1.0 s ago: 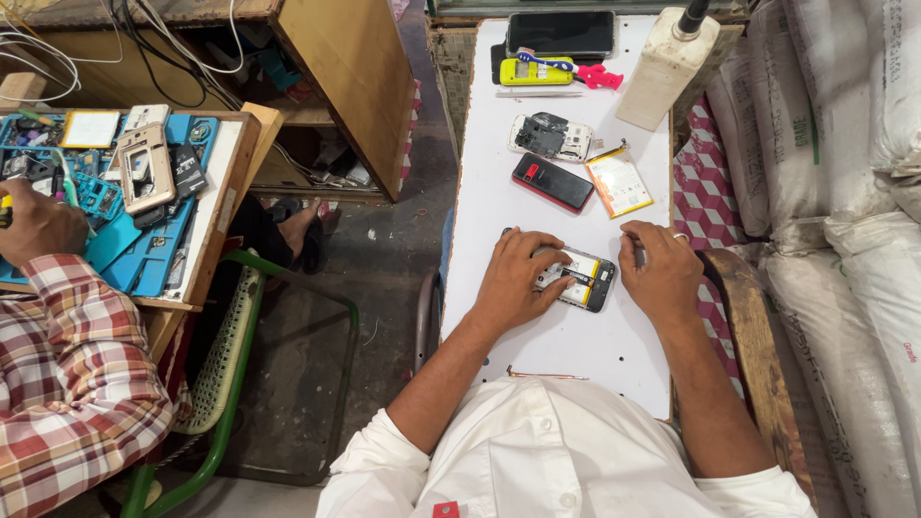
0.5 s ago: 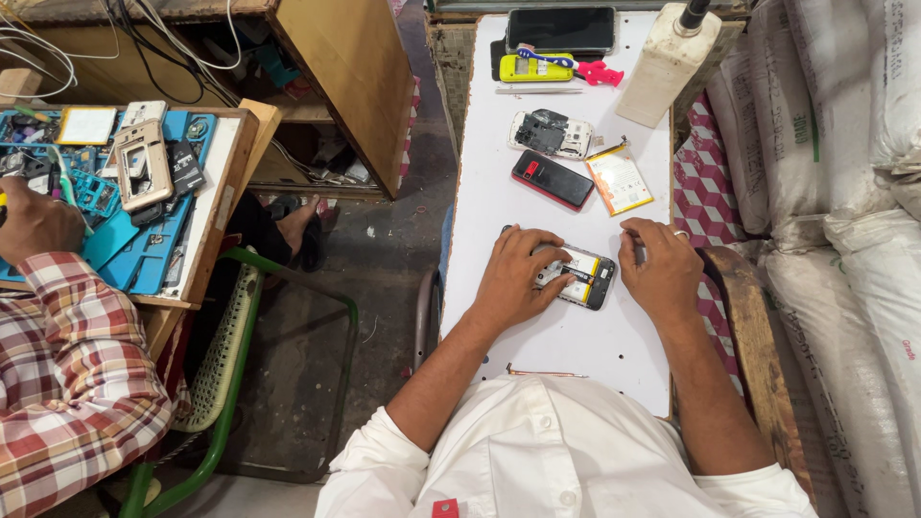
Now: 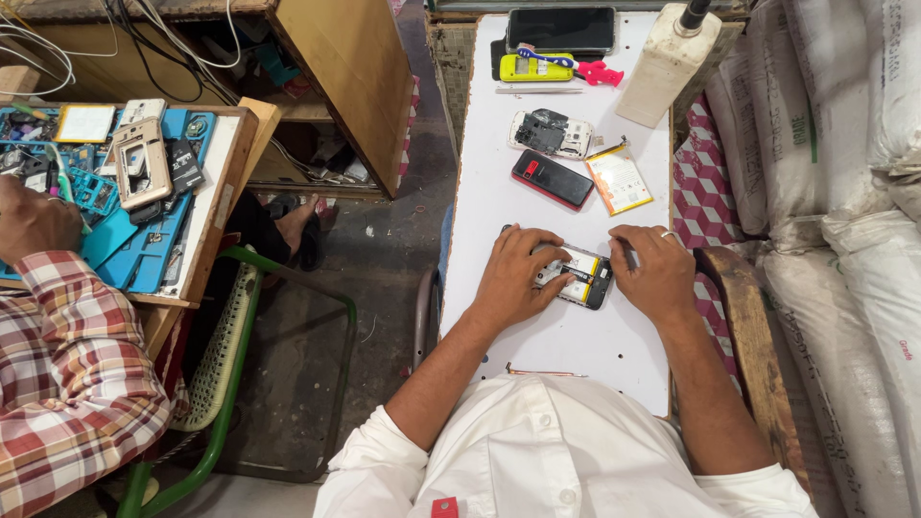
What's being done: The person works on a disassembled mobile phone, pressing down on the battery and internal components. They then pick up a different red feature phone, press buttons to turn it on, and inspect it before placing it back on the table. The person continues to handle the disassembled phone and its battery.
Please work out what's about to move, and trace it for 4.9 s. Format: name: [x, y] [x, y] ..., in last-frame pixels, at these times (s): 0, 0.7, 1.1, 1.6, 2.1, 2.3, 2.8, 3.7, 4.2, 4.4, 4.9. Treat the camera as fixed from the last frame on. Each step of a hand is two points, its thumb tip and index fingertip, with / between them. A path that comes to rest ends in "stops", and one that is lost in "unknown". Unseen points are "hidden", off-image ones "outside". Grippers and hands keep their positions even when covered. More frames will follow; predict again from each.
right hand: [614, 242]/[616, 233] [614, 242]/[613, 229] [616, 241]/[612, 228] [625, 244]/[611, 219] [619, 243]/[608, 232] [619, 241]/[611, 231] [611, 241]/[616, 232] [571, 210]/[582, 178] [571, 193]/[568, 168] [573, 188]/[568, 164] [636, 206]/[636, 183]

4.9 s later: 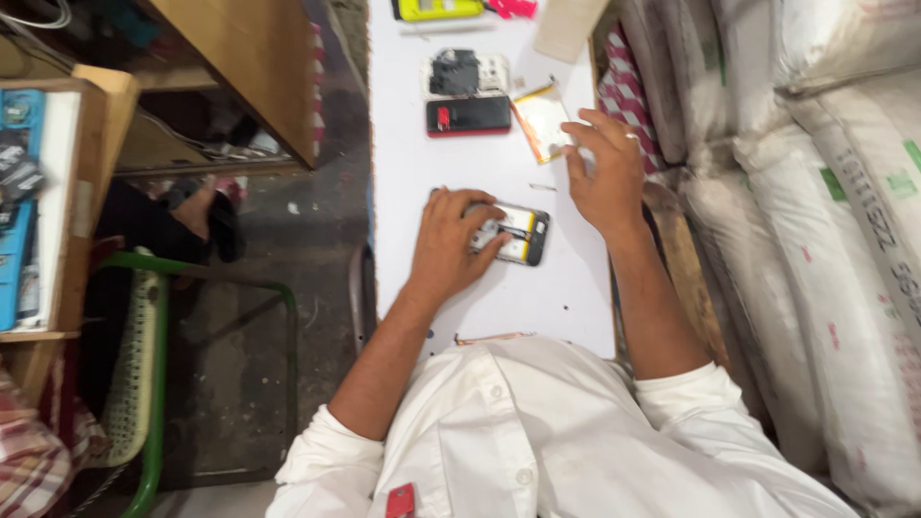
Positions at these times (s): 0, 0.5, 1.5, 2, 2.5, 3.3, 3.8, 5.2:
left hand: [506, 237]/[499, 217] [509, 235]/[504, 214] [508, 239]/[502, 218] [505, 240]/[497, 221] [507, 241]/[500, 220] [511, 237]/[502, 217] [427, 215]/[418, 195] [450, 277]/[418, 236]
right hand: [567, 153]/[565, 128] [584, 185]/[591, 148] [574, 175]/[565, 134] [572, 174]/[561, 134] [572, 173]/[562, 135] [571, 192]/[572, 173] [520, 267]/[531, 202] [520, 260]/[537, 215]

